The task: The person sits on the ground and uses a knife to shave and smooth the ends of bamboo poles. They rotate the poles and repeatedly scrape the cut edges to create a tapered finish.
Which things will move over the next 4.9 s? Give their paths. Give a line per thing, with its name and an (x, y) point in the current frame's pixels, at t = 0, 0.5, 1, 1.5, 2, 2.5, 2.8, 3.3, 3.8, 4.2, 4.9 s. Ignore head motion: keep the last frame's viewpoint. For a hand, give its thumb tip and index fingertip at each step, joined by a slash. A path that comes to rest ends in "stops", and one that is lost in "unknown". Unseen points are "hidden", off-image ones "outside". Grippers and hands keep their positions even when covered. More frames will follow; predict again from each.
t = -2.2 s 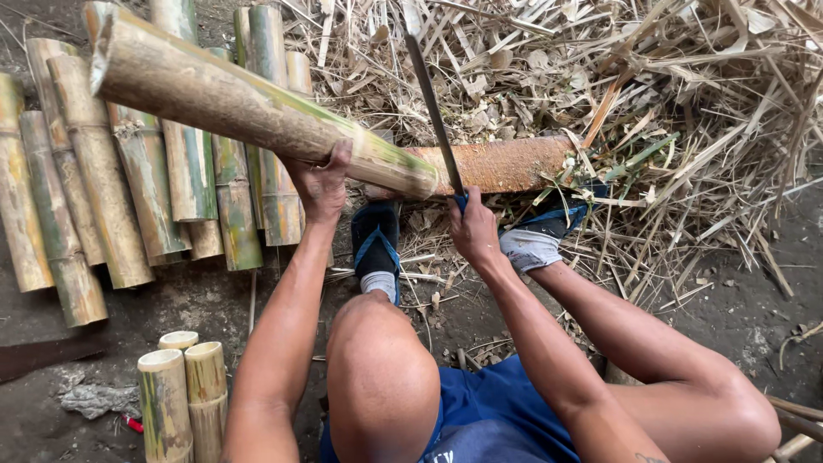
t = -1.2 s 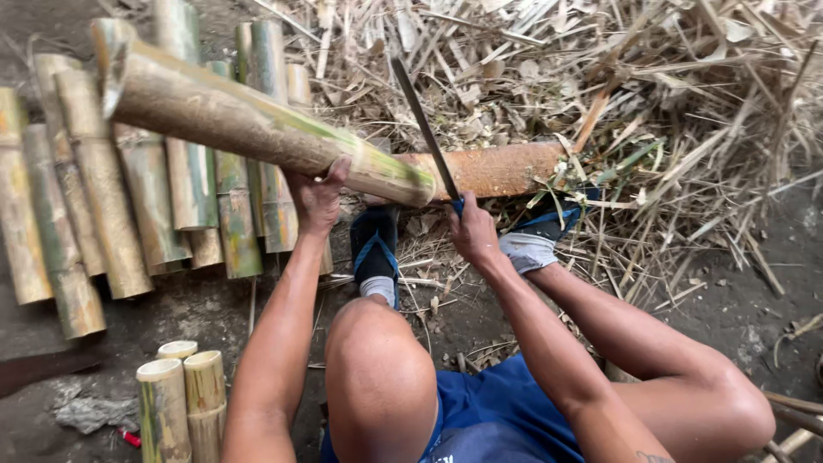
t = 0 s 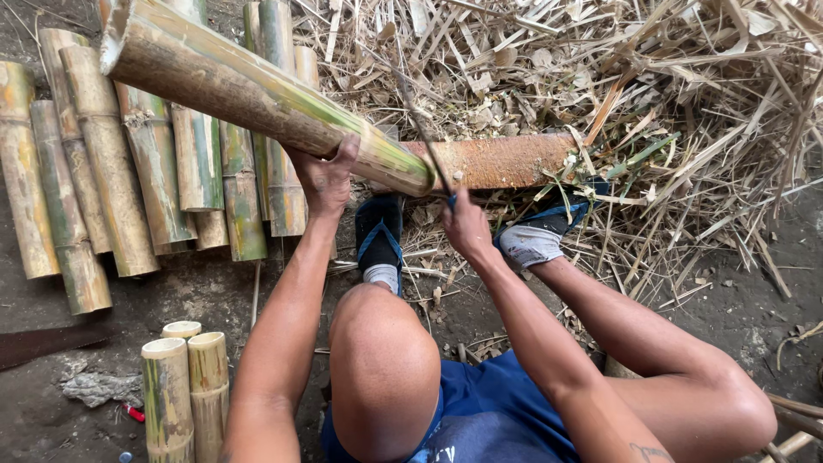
long orange-green bamboo pole: (270, 107) (272, 105) (272, 109) (278, 118) (313, 123) (285, 114) (282, 113) (274, 118) (275, 109) (278, 108) (279, 115)
long knife with blue handle: (427, 141) (434, 150) (428, 141) (437, 156) (451, 180) (449, 113) (436, 129) (432, 131) (439, 117) (438, 114) (440, 150)
left hand: (358, 142)/(287, 110) (358, 147)/(290, 112) (359, 157)/(314, 120) (359, 162)/(314, 123) (378, 158)/(298, 125) (365, 144)/(293, 116) (365, 145)/(292, 119) (363, 147)/(281, 125) (362, 146)/(300, 117) (363, 150)/(310, 114) (359, 151)/(317, 115)
right hand: (449, 197)/(455, 196) (453, 203)/(459, 202) (453, 197)/(458, 193) (455, 212)/(464, 207) (459, 234)/(469, 231) (467, 206)/(472, 201) (458, 193)/(465, 187) (456, 194)/(464, 189) (457, 191)/(465, 185) (457, 192)/(465, 187) (459, 200)/(468, 194)

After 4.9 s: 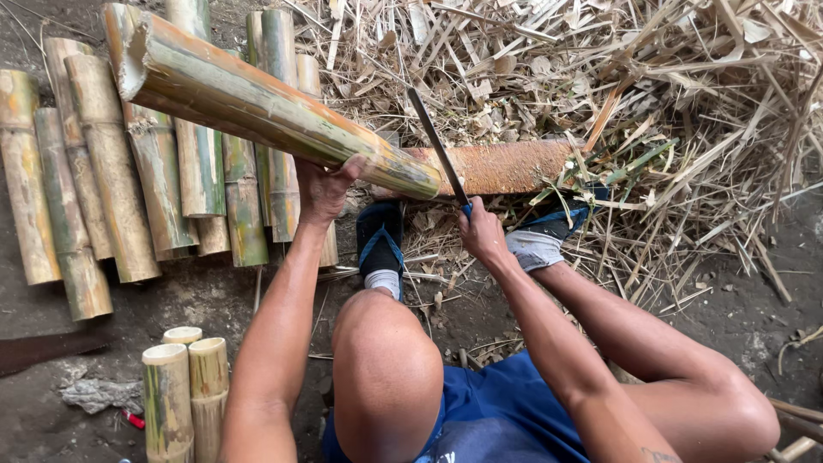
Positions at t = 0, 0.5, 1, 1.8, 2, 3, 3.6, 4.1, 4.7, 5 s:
long knife with blue handle: (441, 154) (443, 156) (454, 112) (454, 109) (435, 147) (441, 152) (445, 156) (437, 130) (447, 140) (441, 124)
left hand: (361, 156)/(318, 120) (360, 154)/(291, 121) (370, 148)/(293, 121) (363, 155)/(311, 122) (370, 154)/(314, 119) (366, 167)/(319, 118) (354, 160)/(293, 128) (364, 151)/(307, 119) stops

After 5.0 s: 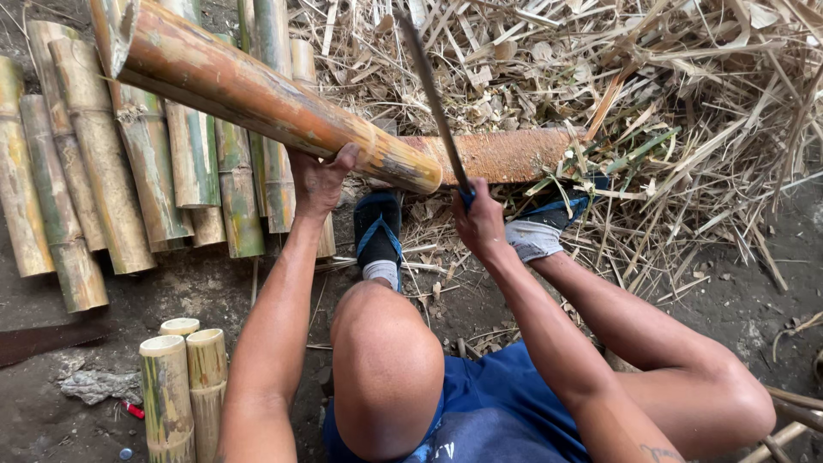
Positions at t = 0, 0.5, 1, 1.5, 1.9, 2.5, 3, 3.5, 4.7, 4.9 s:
long orange-green bamboo pole: (278, 107) (280, 110) (272, 103) (278, 108) (274, 104) (276, 106) (273, 105) (269, 106) (271, 116) (261, 115)
long knife with blue handle: (438, 116) (433, 143) (439, 110) (429, 118) (433, 119) (433, 123) (443, 134) (415, 119) (435, 147) (436, 153)
left hand: (356, 153)/(303, 114) (357, 155)/(307, 112) (351, 140)/(268, 113) (352, 138)/(271, 115) (350, 144)/(287, 111) (346, 147)/(287, 116) (355, 149)/(302, 112) (353, 147)/(293, 114) (346, 163)/(302, 121) (335, 151)/(254, 125)
right hand: (460, 193)/(467, 186) (455, 202)/(462, 196) (457, 200)/(467, 191) (450, 194)/(457, 190) (457, 197)/(466, 194) (453, 197)/(460, 193) (459, 205)/(468, 197) (442, 188)/(448, 186) (448, 205)/(456, 203) (451, 211)/(462, 206)

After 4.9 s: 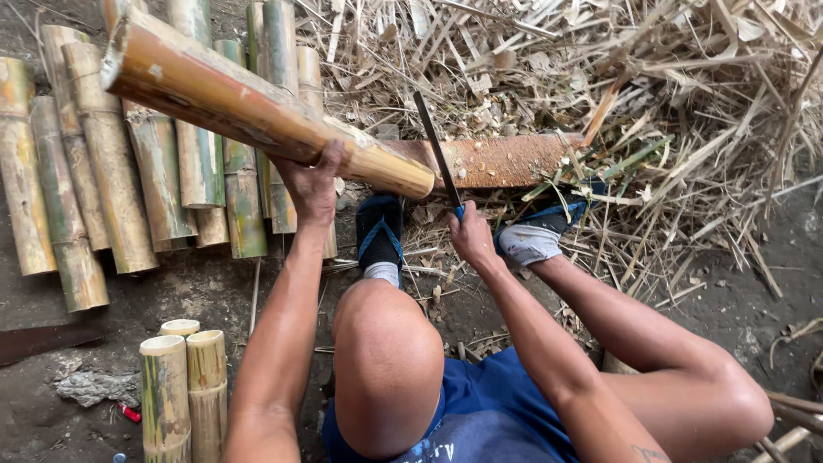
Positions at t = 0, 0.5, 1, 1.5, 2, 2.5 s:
long knife with blue handle: (438, 156) (429, 133) (434, 142) (434, 147) (432, 148) (433, 131)
left hand: (341, 151)/(263, 126) (351, 144)/(274, 122) (348, 148)/(284, 117) (352, 147)/(291, 114) (344, 148)/(271, 124) (365, 147)/(299, 120)
right hand: (453, 213)/(464, 208) (448, 193)/(452, 190) (453, 198)/(457, 198) (454, 199)/(461, 196) (448, 207)/(458, 205) (454, 195)/(461, 190)

